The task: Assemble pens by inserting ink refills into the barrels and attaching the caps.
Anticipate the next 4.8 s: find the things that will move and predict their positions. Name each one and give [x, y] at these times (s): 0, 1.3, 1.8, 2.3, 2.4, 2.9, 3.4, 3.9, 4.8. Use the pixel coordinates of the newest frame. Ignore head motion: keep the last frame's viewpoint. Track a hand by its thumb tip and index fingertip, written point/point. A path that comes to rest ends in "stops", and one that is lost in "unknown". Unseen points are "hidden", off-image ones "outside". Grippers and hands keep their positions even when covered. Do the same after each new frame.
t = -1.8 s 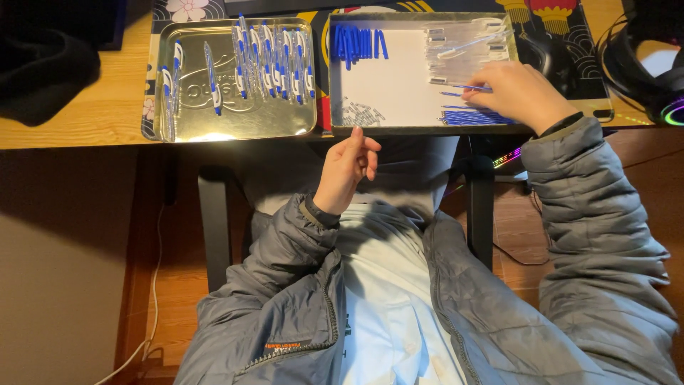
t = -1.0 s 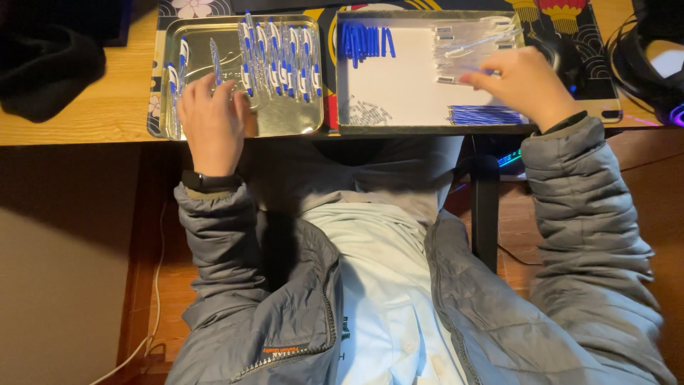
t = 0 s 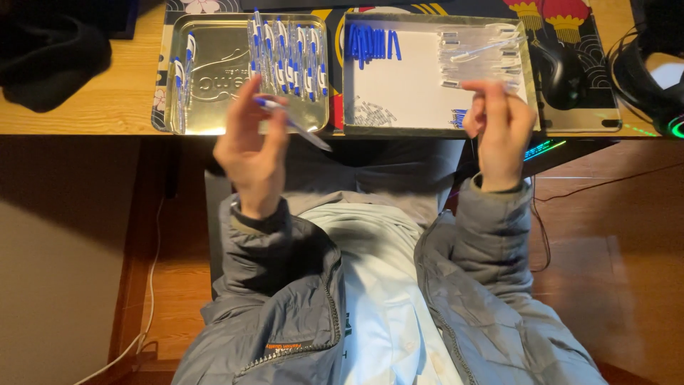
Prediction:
blue ink refill: hidden [439, 131] [425, 154] [427, 155] [424, 155] [417, 167] [433, 148] [447, 143] [440, 142]
clear pen barrel with white clip: [294, 125] [352, 125] [384, 145] [385, 148] [385, 149] [382, 148] [386, 152] [389, 153] [393, 158]
blue pen plunger cap: [262, 102] [360, 112] [364, 110] [365, 114] [363, 113] [357, 112] [371, 133] [398, 141] [407, 148]
left hand: [287, 111]/[262, 81] [361, 125]/[368, 116] [381, 136]/[379, 118] [385, 142]/[380, 123] [383, 140]/[378, 123] [380, 136]/[374, 118] [393, 151]/[389, 142] [401, 161]/[388, 152] [402, 164]/[388, 157]
right hand: [493, 86]/[462, 89] [435, 122]/[412, 118] [417, 149]/[395, 142] [418, 149]/[397, 139] [416, 149]/[397, 140] [398, 154]/[386, 144] [419, 143]/[400, 142] [438, 137]/[415, 125] [407, 143]/[407, 139]

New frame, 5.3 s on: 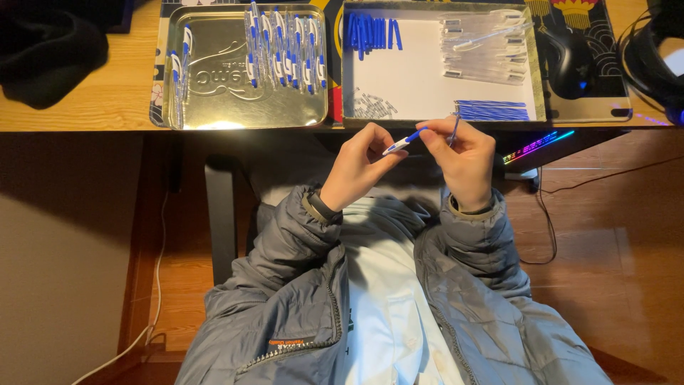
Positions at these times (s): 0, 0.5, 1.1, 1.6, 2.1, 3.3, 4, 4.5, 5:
blue ink refill: [455, 126] [457, 129] [481, 36] hidden hidden [393, 63] hidden hidden hidden
clear pen barrel with white clip: [394, 148] [398, 148] [401, 154] [401, 166] [397, 151] [375, 63] [530, 7] [516, 7] outside
blue pen plunger cap: [414, 136] [420, 135] [436, 63] hidden hidden hidden hidden hidden hidden
blue ink refill: hidden hidden hidden hidden hidden [369, 101] [391, 91] [385, 88] [384, 88]
left hand: [403, 158]/[393, 150] [404, 158]/[396, 150] [406, 163]/[397, 160] [404, 174]/[395, 172] [393, 162]/[401, 150] [369, 123]/[380, 123] [379, 130]/[388, 128] stops
right hand: [420, 130]/[420, 127] [427, 128]/[426, 125] [448, 41]/[444, 41] [370, 24]/[378, 19] unknown

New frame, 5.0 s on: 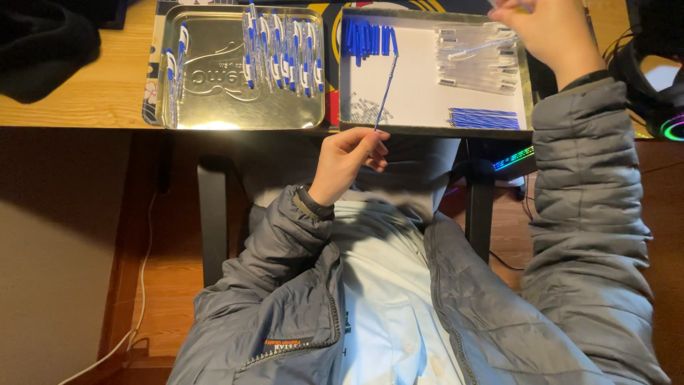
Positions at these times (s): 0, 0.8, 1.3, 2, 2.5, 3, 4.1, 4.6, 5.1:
blue ink refill: hidden [471, 21] [434, 49] [395, 79] [391, 83] [408, 76] [476, 100] [473, 89] [564, 44]
blue ink refill: [386, 94] [387, 93] [357, 93] [350, 90] [357, 90] [376, 96] [469, 108] hidden hidden
left hand: [376, 134]/[388, 138] [378, 133]/[391, 141] [357, 124]/[370, 129] [353, 122]/[365, 132] [358, 123]/[369, 135] [373, 131]/[385, 139] [359, 122]/[366, 108] [357, 121]/[369, 118] [358, 121]/[371, 119]
right hand: [497, 12]/[505, 9] [444, 34]/[433, 35] [421, 19]/[410, 22] [382, 86]/[396, 102] [380, 87]/[399, 106] [383, 84]/[378, 75] [479, 117]/[481, 116] [468, 96]/[476, 99] [561, 46]/[562, 37]

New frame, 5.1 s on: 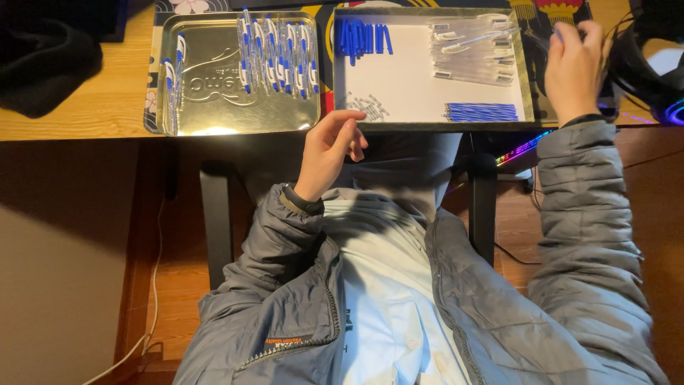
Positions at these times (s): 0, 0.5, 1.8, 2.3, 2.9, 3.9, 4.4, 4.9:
blue ink refill: [558, 34] [554, 42] [549, 45] [556, 48] [557, 48] [456, 125] [430, 140] [422, 139]
clear pen barrel with white clip: [243, 61] [243, 61] [234, 63] [221, 63] [218, 107] [361, 100] [395, 135] [386, 124]
blue pen plunger cap: [248, 89] [248, 89] hidden hidden [167, 91] [367, 88] [381, 100] [369, 93]
black computer mouse: [547, 56] [563, 60] [556, 56] [562, 59] [554, 62] stops
left hand: [351, 122]/[365, 119] [288, 91]/[297, 84] [244, 79]/[241, 81] [227, 85]/[222, 90] [186, 88]/[191, 93] [357, 107]/[370, 85] [392, 121]/[390, 103] [383, 116]/[378, 97]
right hand: [556, 37]/[556, 27] [557, 45]/[553, 33] [543, 57]/[557, 35] [544, 58]/[557, 37] [561, 50]/[567, 22] [445, 114]/[441, 109] [414, 130]/[406, 122] [407, 129]/[399, 122]

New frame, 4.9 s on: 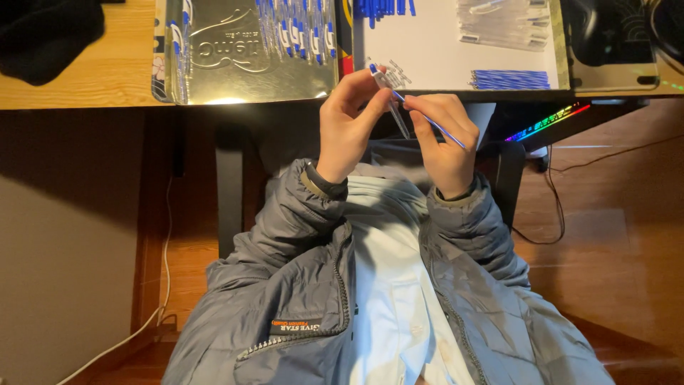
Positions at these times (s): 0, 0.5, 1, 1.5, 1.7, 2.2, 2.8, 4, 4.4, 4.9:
blue ink refill: [431, 121] [447, 120] [446, 115] [490, 130] [495, 59] hidden hidden outside outside outside
clear pen barrel with white clip: [391, 104] [400, 120] [398, 118] [409, 129] [410, 129] [405, 129] [404, 128] [411, 136] [412, 138] [413, 130]
blue pen plunger cap: [373, 68] [393, 94] [409, 109] [436, 115] [459, 15] outside hidden hidden hidden hidden
black computer mouse: [594, 32] [594, 32] [594, 32] [594, 32] [594, 32] [594, 32] hidden [566, 8] [566, 9] [574, 6]
left hand: [389, 95]/[384, 74] [406, 117]/[406, 100] [407, 125]/[399, 113] [409, 137]/[414, 123] [410, 141]/[414, 129] [407, 140]/[410, 129] [405, 140]/[409, 128] [411, 147]/[416, 134] [411, 147]/[417, 136] [410, 141]/[423, 118]
right hand: [415, 110]/[406, 102] [424, 113]/[412, 107] [408, 109]/[408, 98] [449, 102]/[440, 101] [443, 29]/[457, 21] outside/[374, 1] outside [562, 14]/outside [557, 14]/outside [563, 14]/outside

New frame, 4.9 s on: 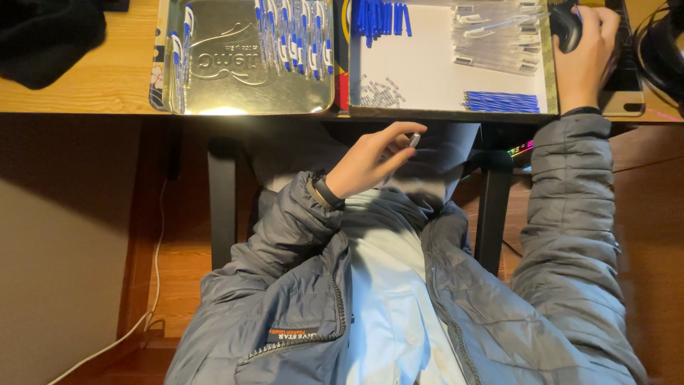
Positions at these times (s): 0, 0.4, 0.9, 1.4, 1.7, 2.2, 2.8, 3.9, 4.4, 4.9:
blue ink refill: [580, 12] [587, 13] [588, 12] [586, 12] [606, 10] [525, 68] [423, 140] [592, 44] hidden hidden
clear pen barrel with white clip: [414, 141] [413, 144] [412, 146] [411, 145] [400, 166] [421, 159] [382, 145] [505, 32] hidden hidden
blue ink refill: hidden hidden hidden hidden hidden [424, 163] [382, 145] [432, 111] [432, 107] [416, 99]
black computer mouse: [571, 30] [579, 29] [580, 27] [580, 28] [588, 32] [588, 32] [588, 32] hidden hidden hidden
left hand: [411, 153]/[424, 131] [413, 153]/[420, 142] [413, 152]/[421, 145] [411, 149]/[422, 139] [410, 146]/[418, 139] [396, 124]/[405, 117] [390, 129]/[401, 125] [412, 143]/[417, 144] [411, 142]/[418, 142] [406, 136]/[412, 140]
right hand: [560, 35]/[573, 14] [568, 33]/[585, 14] [569, 34]/[585, 11] [567, 34]/[585, 15] [605, 16]/[607, 0] [579, 46]/[564, 48] [396, 138]/[390, 126] [503, 34]/[502, 19] unknown

